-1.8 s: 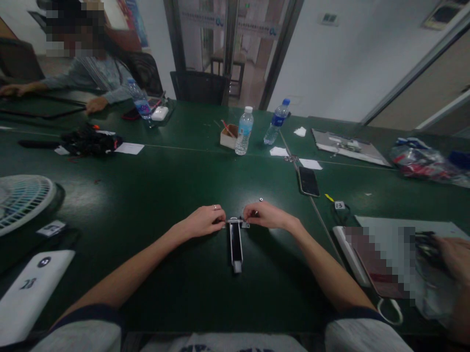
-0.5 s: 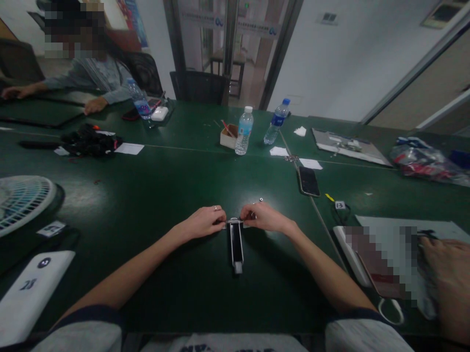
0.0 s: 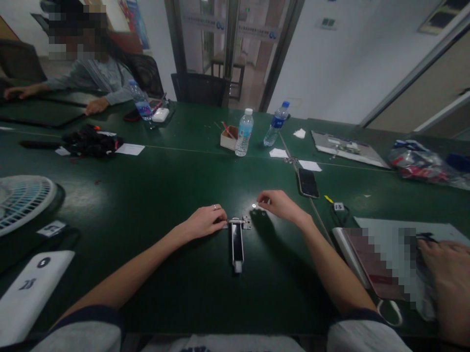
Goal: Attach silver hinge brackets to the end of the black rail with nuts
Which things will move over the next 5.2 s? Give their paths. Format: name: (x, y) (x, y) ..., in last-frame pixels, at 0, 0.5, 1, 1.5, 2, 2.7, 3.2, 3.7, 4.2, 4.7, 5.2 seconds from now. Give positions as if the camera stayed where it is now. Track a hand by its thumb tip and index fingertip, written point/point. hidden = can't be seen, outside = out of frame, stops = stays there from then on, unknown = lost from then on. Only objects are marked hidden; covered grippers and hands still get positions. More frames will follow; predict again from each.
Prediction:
small silver nut: (254, 206) (251, 205) (227, 216) hidden hidden hidden hidden hidden hidden hidden hidden
small silver nut: hidden hidden hidden hidden hidden hidden (261, 213) (258, 214) (249, 213) hidden hidden
right hand: (259, 204)/(257, 205) (253, 205)/(251, 208) (232, 219)/(228, 221) (236, 214)/(235, 214) (249, 222)/(247, 223) (246, 223)/(246, 224) (263, 218)/(260, 212) (261, 216)/(259, 216) (252, 217)/(249, 214) (247, 225)/(247, 222) (247, 226)/(245, 223)

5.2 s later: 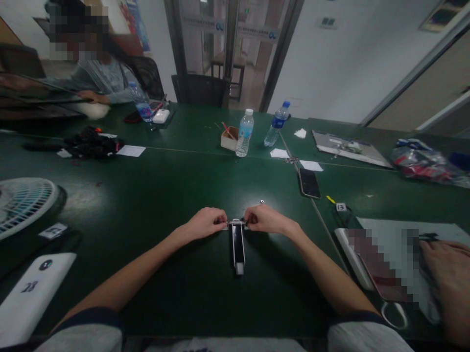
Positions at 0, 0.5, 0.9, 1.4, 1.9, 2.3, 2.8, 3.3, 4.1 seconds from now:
right hand: (249, 227)/(247, 224) (249, 235)/(250, 232) (249, 233)/(253, 235) (259, 232)/(253, 229) (251, 226)/(249, 225) stops

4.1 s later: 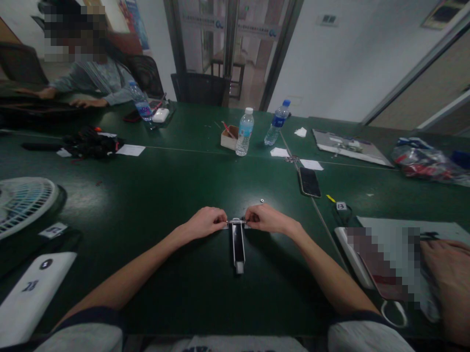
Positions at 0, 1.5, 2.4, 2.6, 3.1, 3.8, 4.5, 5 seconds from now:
small silver nut: (262, 200) (262, 200) (229, 215) hidden hidden hidden hidden hidden
left hand: (226, 224)/(226, 224) (227, 224)/(227, 224) (230, 220)/(233, 214) (227, 220)/(229, 219) (227, 223)/(228, 223) (227, 225)/(230, 223) (225, 236)/(224, 234) (222, 234)/(220, 234)
right hand: (249, 225)/(248, 224) (263, 202)/(260, 199) (233, 221)/(228, 218) (240, 215)/(236, 210) (253, 222)/(251, 223) stops

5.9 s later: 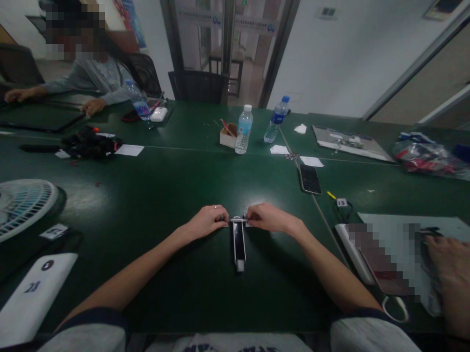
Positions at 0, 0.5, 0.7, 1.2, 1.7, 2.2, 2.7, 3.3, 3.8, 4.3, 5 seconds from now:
black rail with silver edges: (239, 244) (239, 244) (239, 245) (239, 245) (239, 245) (239, 244) (239, 245) (239, 244) (239, 244) (239, 245) (256, 206)
silver hinge bracket: (226, 223) (226, 222) (226, 223) (226, 223) (226, 223) (226, 223) (227, 224) (226, 224) (226, 224) (226, 222) (245, 189)
left hand: (227, 224)/(228, 223) (227, 223)/(227, 219) (227, 223)/(228, 220) (227, 223)/(229, 218) (227, 222)/(230, 219) (227, 221)/(229, 219) (227, 221)/(230, 219) (226, 220)/(231, 218) (227, 221)/(231, 219) (228, 223)/(230, 219) (204, 197)/(205, 195)
right hand: (250, 223)/(250, 223) (250, 223)/(250, 223) (250, 223)/(250, 222) (250, 223)/(249, 223) (250, 223)/(250, 223) (250, 223)/(250, 223) (250, 223)/(250, 223) (250, 223)/(250, 223) (250, 224)/(249, 223) (248, 219)/(247, 216) (255, 195)/(249, 189)

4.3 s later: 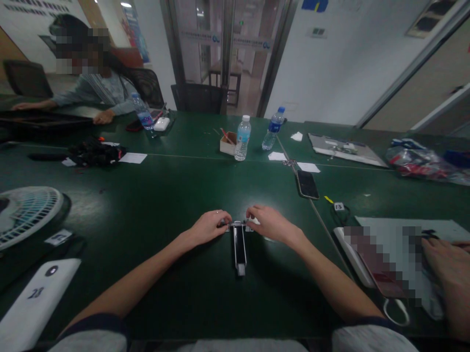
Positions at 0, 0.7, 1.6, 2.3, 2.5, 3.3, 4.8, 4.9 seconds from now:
black rail with silver edges: (240, 249) (256, 210) (271, 175) stops
silver hinge bracket: (227, 227) (245, 195) (260, 164) stops
left hand: (228, 227)/(231, 223) (205, 202)/(206, 200) (207, 205)/(209, 203) stops
right hand: (248, 223)/(247, 220) (255, 200)/(248, 195) (266, 168)/(263, 163) (267, 168)/(263, 161) (266, 169)/(263, 162) (265, 169)/(263, 162) (266, 168)/(277, 164) (266, 168)/(277, 164)

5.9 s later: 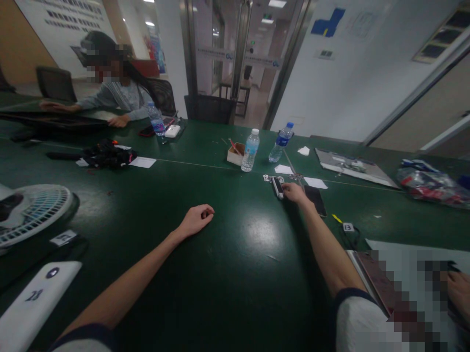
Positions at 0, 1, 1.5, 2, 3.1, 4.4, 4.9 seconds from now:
black rail with silver edges: (278, 188) (278, 186) (272, 189) (273, 189) (277, 195) (290, 186) (289, 188)
silver hinge bracket: (266, 178) (266, 178) (261, 181) (260, 181) (251, 193) stops
right hand: (285, 191)/(279, 188) (273, 187)/(280, 181) (268, 192)/(274, 186) (269, 190)/(275, 184) (274, 198)/(277, 192) (288, 185)/(291, 183) (289, 192)/(287, 183)

